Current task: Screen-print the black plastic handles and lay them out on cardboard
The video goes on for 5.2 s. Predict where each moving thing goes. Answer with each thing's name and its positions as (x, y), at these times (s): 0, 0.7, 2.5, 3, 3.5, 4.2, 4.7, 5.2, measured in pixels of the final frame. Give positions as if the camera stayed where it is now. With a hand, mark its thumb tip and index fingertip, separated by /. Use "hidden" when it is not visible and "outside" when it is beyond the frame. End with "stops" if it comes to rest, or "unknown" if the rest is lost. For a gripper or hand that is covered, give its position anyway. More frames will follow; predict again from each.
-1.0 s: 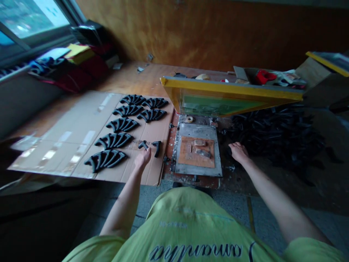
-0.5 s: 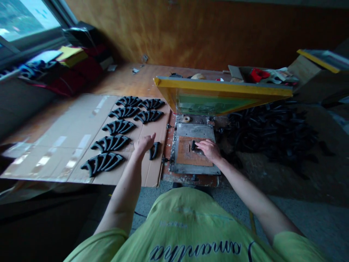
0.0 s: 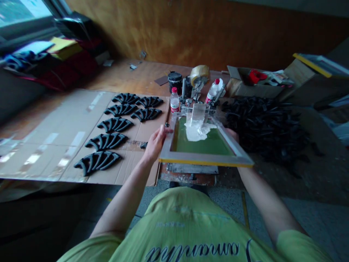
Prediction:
screen-printing frame with yellow edge: (201, 140) (194, 146) (222, 96) (222, 96) (200, 141) (194, 146) (194, 146) (214, 113)
ink-covered squeegee: (197, 116) (194, 138) hidden hidden (197, 116) (193, 138) (193, 135) (199, 99)
left hand: (164, 127)/(173, 131) (174, 149)/(171, 143) unknown
right hand: (219, 131)/(216, 130) (203, 150)/(200, 152) (225, 155)/(218, 148) (196, 143)/(202, 144) unknown

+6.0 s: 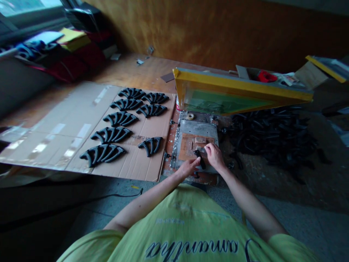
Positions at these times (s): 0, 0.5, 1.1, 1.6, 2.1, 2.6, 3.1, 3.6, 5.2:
screen-printing frame with yellow edge: (234, 93) (234, 93) (234, 93) (234, 93) (205, 143) (198, 144) (198, 144) (210, 133) (233, 96)
ink-covered squeegee: (210, 96) (210, 96) (210, 96) (210, 96) (210, 96) (200, 132) (200, 135) (210, 115) (210, 115)
black plastic handle: (200, 156) (188, 148) (138, 149) stops
black plastic handle: hidden hidden hidden (196, 145) hidden hidden hidden hidden (135, 150)
left hand: (202, 157)/(203, 163) (191, 149)/(189, 153) (143, 150)/(141, 155) (161, 112)/(165, 117) (175, 132)/(180, 133) (178, 147)/(176, 141) (178, 146)/(177, 141) (171, 118)/(179, 123) (142, 154)/(138, 155)
right hand: (206, 147)/(205, 149) (235, 158)/(234, 158) (224, 148)/(226, 145) (196, 144)/(193, 140) (227, 130)/(225, 126) (201, 142)/(199, 143) (202, 149)/(198, 149) unknown

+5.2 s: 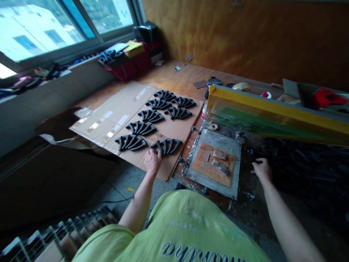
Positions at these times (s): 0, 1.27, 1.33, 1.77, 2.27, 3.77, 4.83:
screen-printing frame with yellow edge: (267, 116) (267, 116) (267, 116) (272, 117) (223, 162) (230, 154) (261, 116)
black plastic handle: (178, 146) (182, 126) stops
black plastic handle: (173, 146) (177, 125) stops
black plastic handle: (167, 146) (172, 123) (172, 124) stops
black plastic handle: (162, 146) (166, 123) stops
black plastic handle: (155, 147) (162, 124) stops
left hand: (160, 152)/(157, 151) (182, 128)/(178, 123) (185, 125)/(183, 122) (206, 99)/(209, 110) (197, 144)/(199, 141) (197, 132)/(200, 135) unknown
right hand: (252, 164)/(256, 160) (225, 166)/(217, 158) (224, 165)/(215, 158) (216, 162)/(212, 156) (255, 157)/(252, 152) (259, 137)/(258, 135) (268, 176)/(262, 173)

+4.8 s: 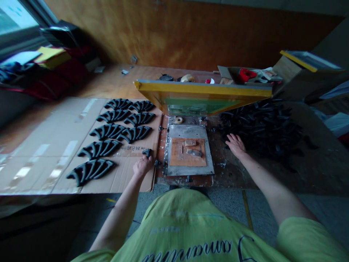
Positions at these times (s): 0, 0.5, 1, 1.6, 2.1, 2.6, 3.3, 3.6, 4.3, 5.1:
screen-printing frame with yellow edge: (199, 99) (199, 99) (189, 147) (187, 147) (187, 147) (200, 111) (198, 98) (198, 98) (198, 98) (187, 144)
ink-covered squeegee: (184, 119) (184, 119) (184, 119) (181, 138) (183, 135) (188, 99) stops
black plastic handle: hidden (191, 148) hidden hidden hidden (190, 148) (166, 150) hidden hidden (135, 156)
black plastic handle: hidden hidden hidden hidden hidden hidden hidden (236, 146) (187, 149) hidden
right hand: (230, 143)/(226, 143) (195, 147)/(190, 145) unknown

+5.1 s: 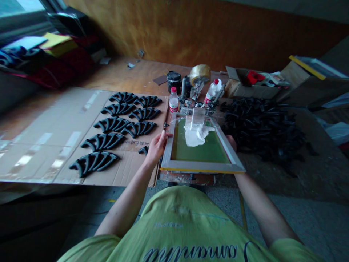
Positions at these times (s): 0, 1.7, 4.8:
screen-printing frame with yellow edge: (199, 142) (211, 122) (192, 146)
ink-covered squeegee: (198, 117) (198, 117) (194, 135)
left hand: (166, 132)/(173, 135) (160, 108)/(173, 113) (173, 151)/(170, 145)
right hand: (217, 138)/(214, 137) (214, 131)/(214, 133) (195, 148)/(192, 146)

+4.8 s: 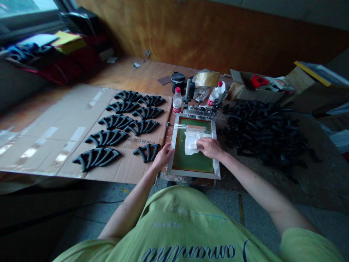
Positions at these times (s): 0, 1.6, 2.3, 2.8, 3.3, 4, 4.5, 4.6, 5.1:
screen-printing frame with yellow edge: (194, 146) (227, 96) (227, 96) (196, 147) (194, 146) (196, 146) (224, 96) stops
ink-covered squeegee: (196, 135) hidden hidden (198, 128) (196, 137) (199, 125) hidden hidden hidden
black plastic handle: hidden (241, 151) (193, 146) hidden hidden hidden (196, 146) (196, 145) (134, 156)
left hand: (175, 150)/(172, 145) (140, 159)/(141, 166) (164, 98)/(172, 98) (174, 146)/(172, 141) (174, 149)/(173, 143) (172, 141)/(173, 138) (169, 99)/(177, 101) (186, 130)/(189, 136) (143, 151)/(147, 156)
right hand: (197, 148)/(194, 146) (243, 157)/(241, 158) (196, 148)/(191, 147) (212, 127)/(214, 118) (202, 152)/(196, 153) (201, 126)/(201, 114) (201, 147)/(204, 147) (199, 147)/(200, 148) (225, 142)/(223, 144)

